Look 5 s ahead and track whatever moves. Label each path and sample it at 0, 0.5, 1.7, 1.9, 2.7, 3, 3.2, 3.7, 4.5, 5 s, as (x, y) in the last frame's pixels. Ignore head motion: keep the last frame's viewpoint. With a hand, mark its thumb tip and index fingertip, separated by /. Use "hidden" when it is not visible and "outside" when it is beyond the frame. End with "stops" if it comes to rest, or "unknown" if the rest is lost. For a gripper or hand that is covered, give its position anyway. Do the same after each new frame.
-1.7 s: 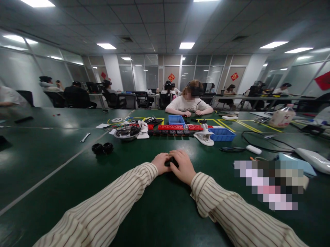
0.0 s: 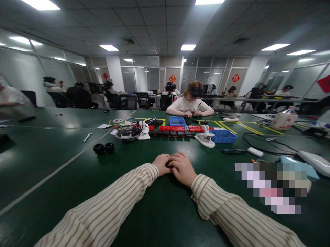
right hand: (174, 166)/(169, 167) (172, 162)/(174, 152) (172, 160)/(174, 157) (175, 162)/(171, 160) (173, 160)/(172, 157) (177, 163)/(167, 157) (174, 163)/(169, 153) (174, 161)/(171, 157) (171, 160)/(175, 154) (175, 165)/(168, 165)

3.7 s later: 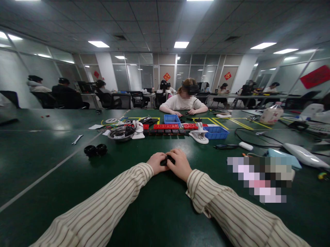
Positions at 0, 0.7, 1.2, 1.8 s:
right hand: (169, 159)/(166, 156) (166, 158)/(170, 152) (170, 163)/(163, 163) (166, 160)/(169, 154)

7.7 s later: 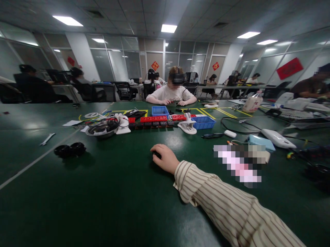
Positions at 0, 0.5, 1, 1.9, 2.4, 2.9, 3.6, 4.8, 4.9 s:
black plastic wheel assembly: (156, 155) (156, 155) (156, 155) (156, 155) (153, 156) (152, 157) (154, 157) (149, 162) (148, 162)
right hand: (154, 156)/(150, 152) (154, 156)/(150, 153) (154, 156)/(150, 152) (154, 156)/(150, 153) (155, 156)/(151, 148) (151, 159)/(150, 153) (150, 158)/(152, 153) (153, 163)/(147, 162) (155, 165)/(146, 165)

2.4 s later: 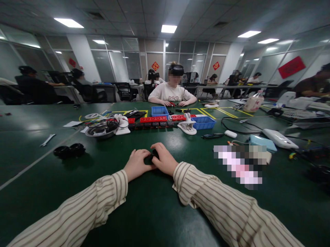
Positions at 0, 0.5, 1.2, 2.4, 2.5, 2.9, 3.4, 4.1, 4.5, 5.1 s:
black plastic wheel assembly: (152, 157) (151, 158) (153, 158) (148, 163) (147, 163) (153, 160) (148, 163) (153, 162) (146, 164) (152, 162)
left hand: (154, 166)/(151, 157) (152, 164)/(152, 158) (156, 166)/(153, 156) (152, 170)/(155, 161) (151, 170)/(155, 163) (156, 175)/(155, 154) (153, 171)/(156, 161) (157, 172)/(154, 159) (151, 172)/(155, 162) (156, 171)/(152, 161)
right hand: (154, 157)/(150, 149) (150, 160)/(149, 154) (149, 159)/(151, 154) (152, 164)/(146, 163) (154, 166)/(145, 166) (146, 161)/(151, 153) (152, 165)/(148, 167) (146, 162)/(152, 157) (150, 168)/(148, 174) (147, 160)/(151, 158)

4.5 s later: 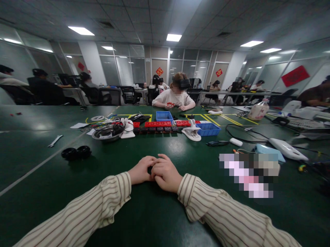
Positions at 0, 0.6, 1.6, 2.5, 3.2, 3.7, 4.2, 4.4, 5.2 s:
right hand: (157, 175)/(154, 180) (153, 166)/(157, 164) (153, 168)/(156, 166) (154, 165)/(157, 166) (151, 168)/(157, 163) (158, 174)/(152, 174) (153, 167)/(157, 163) (155, 170)/(154, 168) (155, 166)/(156, 165)

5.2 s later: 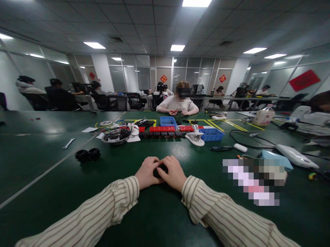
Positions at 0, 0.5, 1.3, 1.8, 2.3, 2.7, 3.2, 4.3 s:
black plastic wheel assembly: (161, 170) (160, 171) (156, 173) (161, 172) (156, 175) (160, 171) (155, 173) (159, 175)
right hand: (159, 169)/(160, 167) (157, 175)/(156, 166) (161, 178)/(157, 181) (157, 172)/(160, 168) (161, 179)/(154, 177) (156, 171)/(161, 165) (161, 177)/(157, 178) (159, 178)/(154, 173)

